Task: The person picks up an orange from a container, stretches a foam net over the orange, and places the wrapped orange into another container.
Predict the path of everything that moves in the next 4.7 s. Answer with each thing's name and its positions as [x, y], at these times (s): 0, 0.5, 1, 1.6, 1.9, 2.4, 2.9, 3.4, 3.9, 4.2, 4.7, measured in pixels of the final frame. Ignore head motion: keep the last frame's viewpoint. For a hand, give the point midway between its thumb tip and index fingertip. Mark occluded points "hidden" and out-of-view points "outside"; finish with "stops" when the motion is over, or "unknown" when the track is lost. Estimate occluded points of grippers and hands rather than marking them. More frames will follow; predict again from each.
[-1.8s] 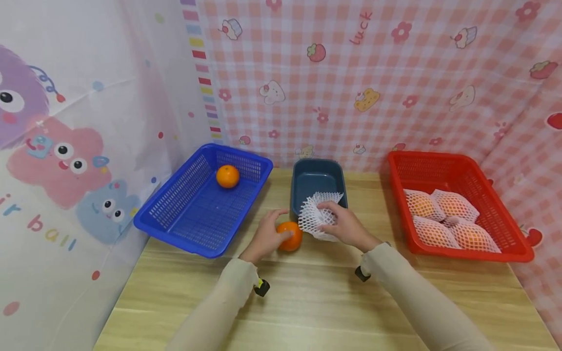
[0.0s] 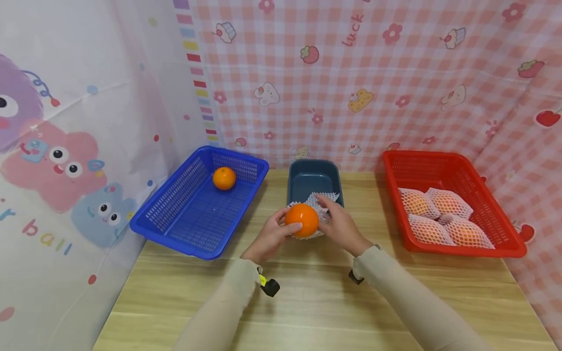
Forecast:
orange: [301, 220] [293, 215] [294, 215] [298, 213] [297, 208] [301, 221] [310, 221] [361, 184] [406, 159] [416, 165] [411, 174]
white foam net: [309, 216] [297, 208] [295, 206] [299, 205] [297, 207] [299, 222] [310, 221] [360, 184] [402, 159] [412, 165] [408, 174]
left hand: [298, 215] [296, 209] [292, 207] [292, 207] [288, 205] [292, 213] [288, 207] [243, 207] stops
right hand: [311, 210] [307, 214] [307, 214] [307, 212] [299, 221] [299, 222] [308, 220] [354, 184] [395, 160] [406, 165] [403, 176]

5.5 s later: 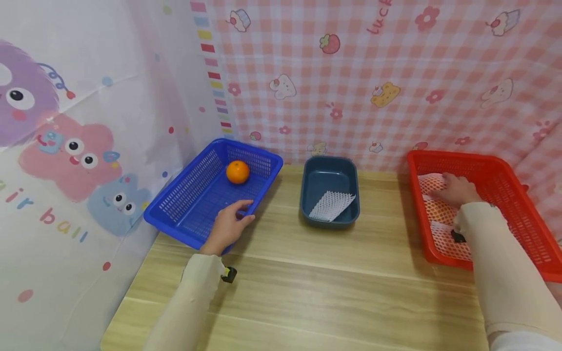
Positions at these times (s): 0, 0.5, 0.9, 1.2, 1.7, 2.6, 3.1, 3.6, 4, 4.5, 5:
orange: [237, 173] [237, 173] [237, 173] [237, 173] [237, 173] [242, 175] [240, 176] [246, 158] [281, 176] [303, 226] [302, 238]
left hand: [254, 207] [254, 207] [254, 207] [254, 207] [257, 209] [244, 169] [242, 173] [249, 157] [283, 176] [304, 223] [303, 234]
right hand: [427, 183] [420, 169] [405, 194] [409, 210] [412, 210] stops

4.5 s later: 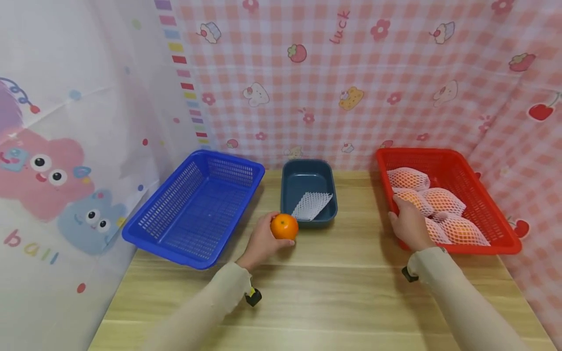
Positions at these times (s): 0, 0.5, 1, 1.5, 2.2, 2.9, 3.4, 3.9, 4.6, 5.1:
orange: [284, 227] [285, 239] stops
white foam net: [311, 206] [311, 206] [311, 206] [311, 206] [311, 206] [311, 206] [303, 206] [299, 198] [295, 209] [295, 220]
left hand: [285, 224] [285, 235] [285, 235] [265, 210] [242, 208] [243, 208] [242, 208] [242, 206] [281, 210] [287, 212]

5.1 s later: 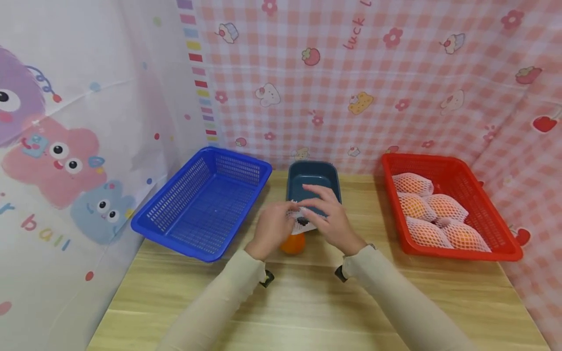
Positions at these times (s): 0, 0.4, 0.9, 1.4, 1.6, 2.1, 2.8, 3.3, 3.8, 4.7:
orange: [293, 242] [293, 242] [293, 242] [293, 242] [292, 237] [289, 232] [302, 208] [304, 221] [294, 219] [295, 214]
white foam net: [302, 218] [303, 215] [306, 216] [314, 218] [316, 220] [318, 222] [313, 227] [313, 213] [307, 207] [298, 206]
left hand: [294, 211] [294, 213] [300, 211] [290, 212] [293, 226] [290, 225] [296, 205] [301, 215] [294, 210] [291, 205]
right hand: [299, 208] [316, 211] [303, 212] [310, 217] [313, 218] [314, 220] [308, 219] [314, 208] [310, 217] [306, 222]

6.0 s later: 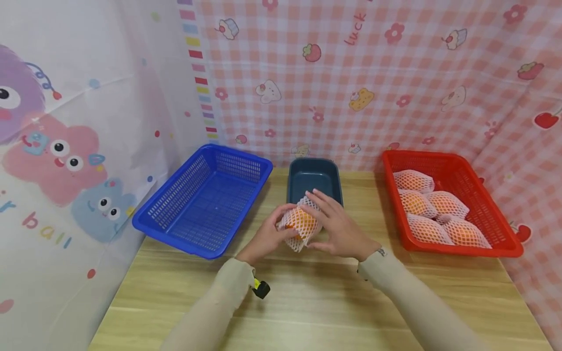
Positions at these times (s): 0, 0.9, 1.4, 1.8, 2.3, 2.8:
orange: [301, 222] [314, 232] [324, 236] [346, 227] [425, 187] hidden
white foam net: [300, 223] [311, 234] [322, 237] [344, 227] [423, 188] hidden
left hand: [296, 215] [273, 207] [247, 210] stops
right hand: [302, 225] [310, 232] [320, 234] [344, 224] [415, 186] unknown

